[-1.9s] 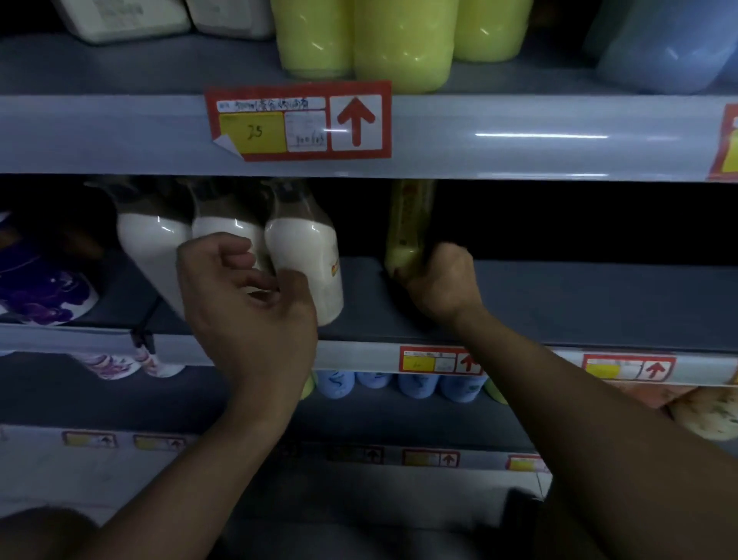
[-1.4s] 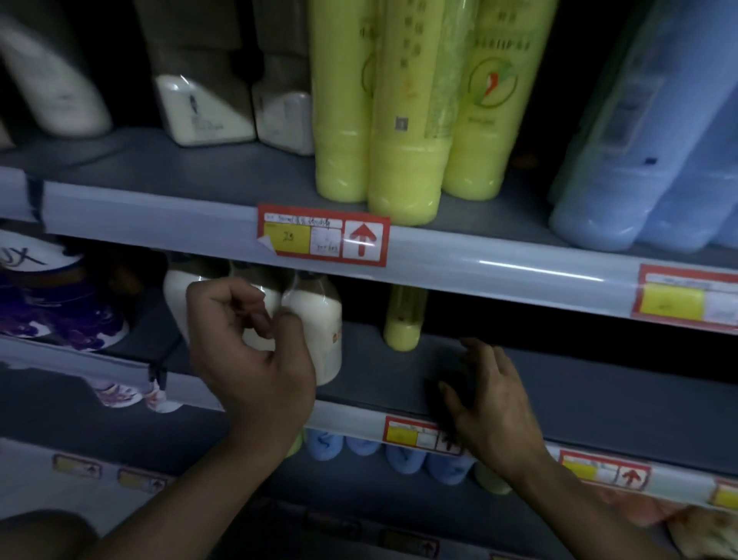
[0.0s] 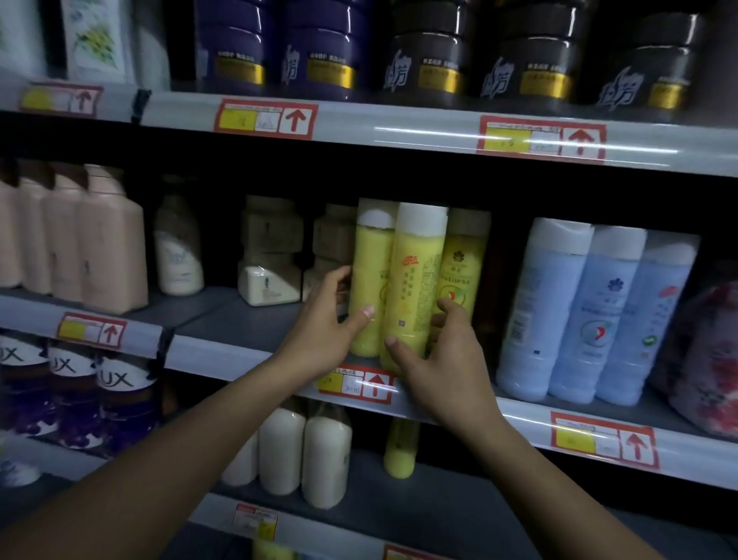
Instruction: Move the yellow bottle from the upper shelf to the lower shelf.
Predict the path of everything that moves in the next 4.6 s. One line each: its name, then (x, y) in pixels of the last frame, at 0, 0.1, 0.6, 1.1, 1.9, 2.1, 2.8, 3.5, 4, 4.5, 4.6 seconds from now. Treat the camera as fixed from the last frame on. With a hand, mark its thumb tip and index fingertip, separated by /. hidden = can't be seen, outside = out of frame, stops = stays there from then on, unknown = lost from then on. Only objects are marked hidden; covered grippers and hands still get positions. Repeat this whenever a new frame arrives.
yellow bottle with white cap: (371, 277) (373, 276) (369, 272) (328, 326) (368, 543) (377, 527) (400, 452) stops
yellow bottle with white cap: (413, 286) (415, 286) (419, 281) (464, 331) (457, 543) (470, 517) (455, 461) (439, 445) stops
left hand: (375, 302)/(354, 265) (375, 306)/(358, 268) (381, 316)/(356, 279) (382, 371)/(342, 328) outside/(369, 525) outside/(379, 514) (412, 482)/(395, 447) (412, 477)/(393, 446) (407, 471)/(388, 443) (404, 478)/(387, 441) (403, 480)/(386, 438)
right hand: (387, 337)/(439, 294) (387, 334)/(434, 295) (390, 338)/(422, 307) (410, 398)/(446, 368) outside/(452, 549) outside/(468, 537) (440, 473)/(459, 471) (425, 456)/(441, 462) (426, 454)/(443, 444) (428, 455)/(445, 435) (427, 454)/(444, 437)

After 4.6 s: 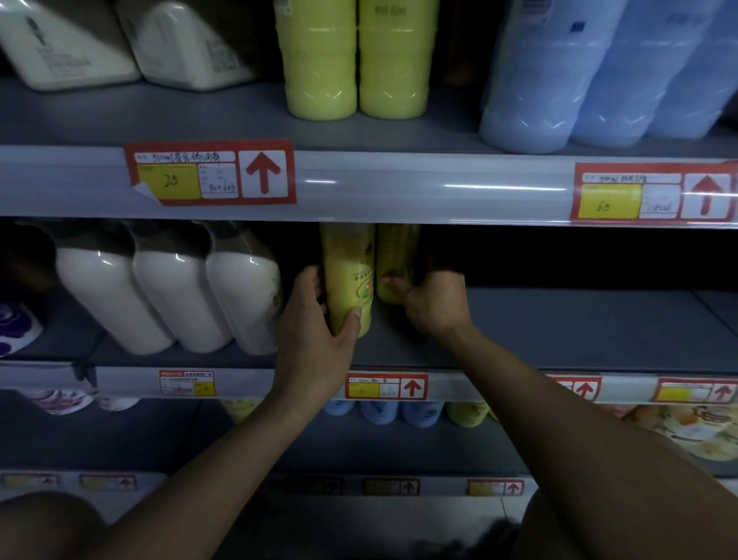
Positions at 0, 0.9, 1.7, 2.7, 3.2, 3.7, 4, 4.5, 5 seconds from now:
yellow bottle with white cap: (317, 54) (317, 54) (317, 54) outside outside outside (283, 240) (410, 440) (447, 353)
yellow bottle with white cap: (397, 54) (397, 54) (397, 54) outside outside outside (656, 116) (579, 423) (522, 355)
left hand: (357, 310)/(329, 267) (313, 356)/(311, 324) (224, 1)/outside outside outside (349, 2)/outside (463, 412)/(309, 182) (503, 556)/(412, 429) (501, 406)/(433, 359)
right hand: (387, 276)/(407, 254) (426, 325)/(427, 291) (341, 17)/outside (355, 14)/outside outside unknown

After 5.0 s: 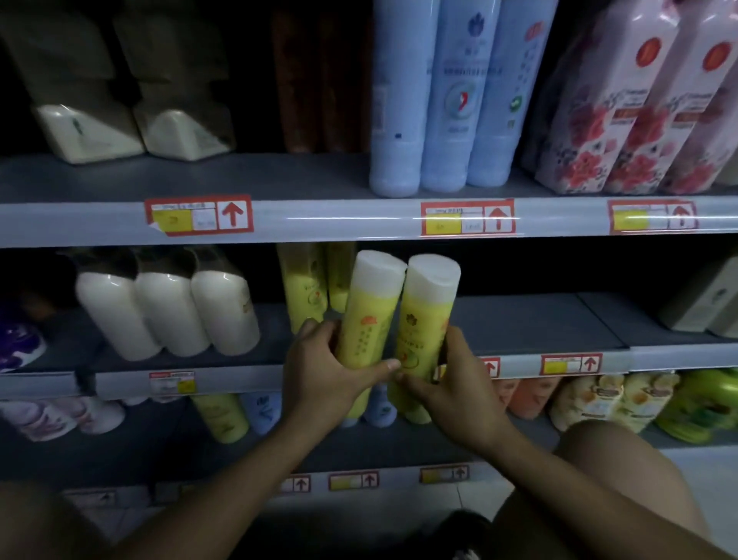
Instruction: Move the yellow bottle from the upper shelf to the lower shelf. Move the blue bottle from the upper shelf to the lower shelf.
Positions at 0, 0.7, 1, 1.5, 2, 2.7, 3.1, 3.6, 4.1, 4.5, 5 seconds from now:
yellow bottle with white cap: (367, 333) (353, 284) (353, 285) (342, 282) (339, 280) (338, 277) (341, 290) stops
yellow bottle with white cap: (422, 333) (394, 282) (394, 283) (381, 281) (377, 279) (376, 279) (380, 292) stops
left hand: (397, 360)/(357, 337) (389, 308)/(351, 298) (368, 320)/(345, 295) (366, 314)/(332, 319) (359, 305)/(335, 322) (353, 310)/(342, 320) (350, 318)/(339, 326) (347, 342)/(346, 345) (402, 332)/(401, 336) (427, 325)/(430, 332) (441, 213)/(434, 208)
right hand: (402, 375)/(422, 344) (376, 315)/(401, 290) (384, 328)/(402, 286) (362, 317)/(393, 288) (359, 311)/(392, 296) (362, 318)/(391, 298) (378, 337)/(410, 306) (388, 335)/(407, 316) (425, 334)/(428, 332) (468, 327)/(466, 329) (519, 253)/(518, 238)

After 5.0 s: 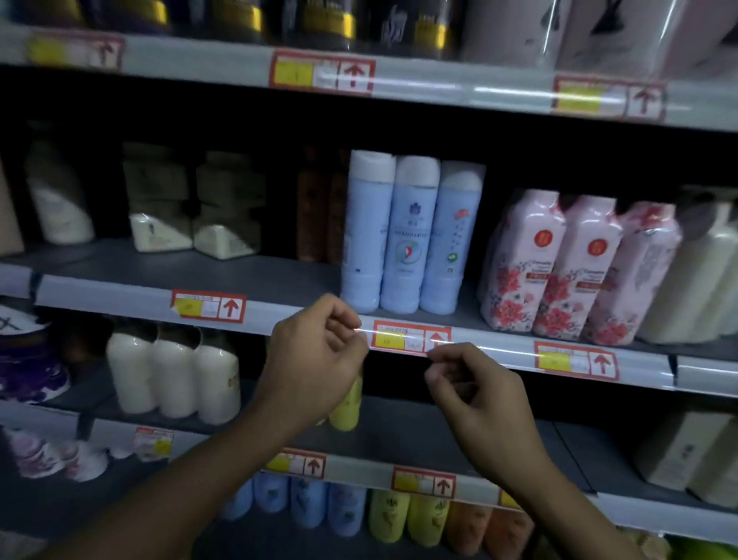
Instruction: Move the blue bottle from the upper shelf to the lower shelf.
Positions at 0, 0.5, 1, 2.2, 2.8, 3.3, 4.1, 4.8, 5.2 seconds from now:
blue bottle with white cap: (367, 231) (367, 231) (369, 229) (364, 290) (387, 456) (408, 396) (409, 380) (411, 374) (410, 373)
blue bottle with white cap: (452, 238) (452, 238) (455, 234) (526, 305) (445, 472) (443, 409) (444, 390) (442, 381) (441, 379)
left hand: (360, 336)/(357, 332) (362, 285)/(340, 244) (384, 254)/(350, 221) (389, 354)/(345, 295) (404, 484)/(379, 441) (423, 400)/(397, 384) (413, 407)/(396, 397) (417, 400)/(395, 394) (415, 402)/(391, 388)
right hand: (432, 375)/(429, 363) (427, 289)/(456, 251) (414, 261)/(456, 226) (458, 349)/(503, 322) (420, 498)/(442, 456) (429, 417)/(444, 398) (433, 407)/(453, 393) (423, 402)/(438, 390) (432, 400)/(440, 394)

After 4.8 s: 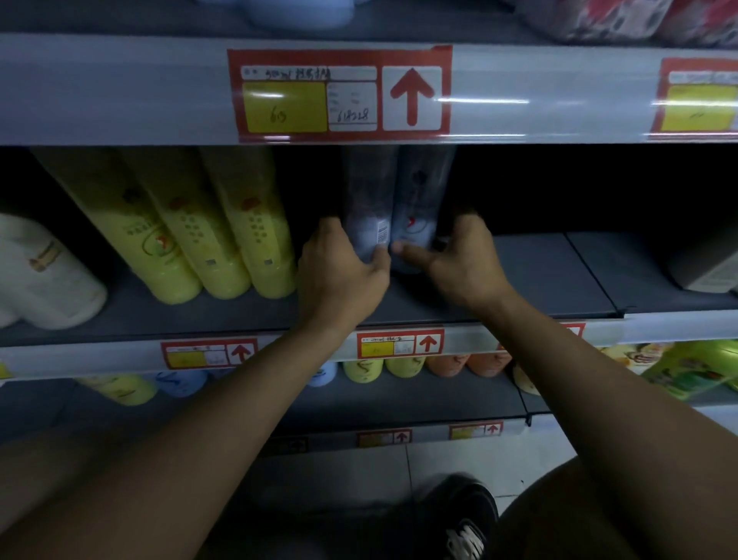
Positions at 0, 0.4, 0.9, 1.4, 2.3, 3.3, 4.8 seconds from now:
blue bottle with white cap: (369, 202) (368, 199) (366, 199) (363, 200) (361, 196) (356, 196) (343, 222)
blue bottle with white cap: (420, 206) (417, 202) (418, 200) (415, 203) (412, 198) (406, 197) (398, 223)
left hand: (382, 240)/(347, 236) (380, 243)/(341, 228) (384, 236)/(337, 235) (380, 247)/(346, 241) (372, 238)/(341, 241) (373, 246)/(338, 242) outside
right hand: (393, 242)/(414, 220) (406, 236)/(416, 224) (401, 236)/(421, 218) (398, 237)/(418, 223) (388, 247)/(430, 218) (376, 251)/(428, 220) outside

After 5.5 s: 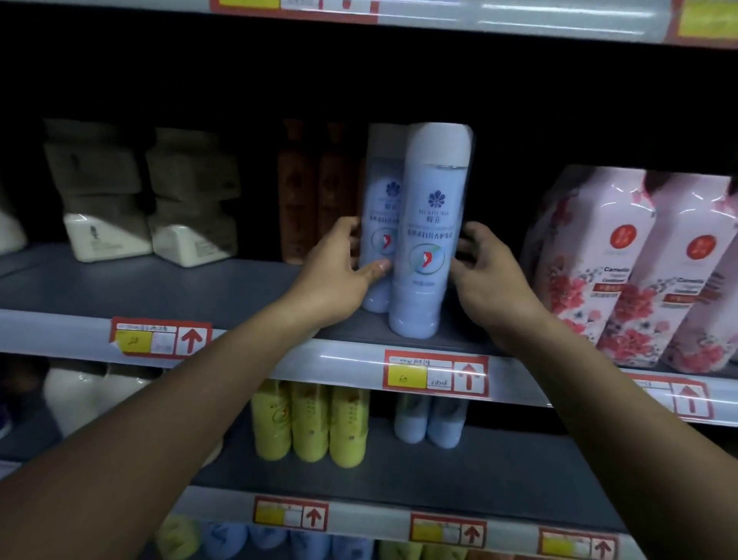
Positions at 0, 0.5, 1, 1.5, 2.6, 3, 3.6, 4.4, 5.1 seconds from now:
blue bottle with white cap: (382, 217) (344, 218) (346, 216) (365, 352) (430, 449) (419, 429) (417, 422) (414, 417) (423, 432)
blue bottle with white cap: hidden (479, 215) (527, 207) (605, 367) (479, 462) (463, 436) (461, 427) (458, 423) (456, 429)
left hand: (388, 261)/(378, 229) (356, 265)/(331, 225) (346, 290)/(307, 221) (368, 432)/(333, 360) (439, 476)/(421, 432) (422, 452)/(412, 423) (418, 450)/(403, 414) (409, 443)/(401, 408) (407, 476)/(414, 434)
right hand: (442, 259)/(445, 239) (456, 258)/(471, 223) (502, 282)/(557, 222) (572, 437)/(589, 371) (487, 490)/(488, 446) (469, 458)/(471, 419) (446, 457)/(473, 427) (435, 452)/(472, 429) (466, 481)/(493, 440)

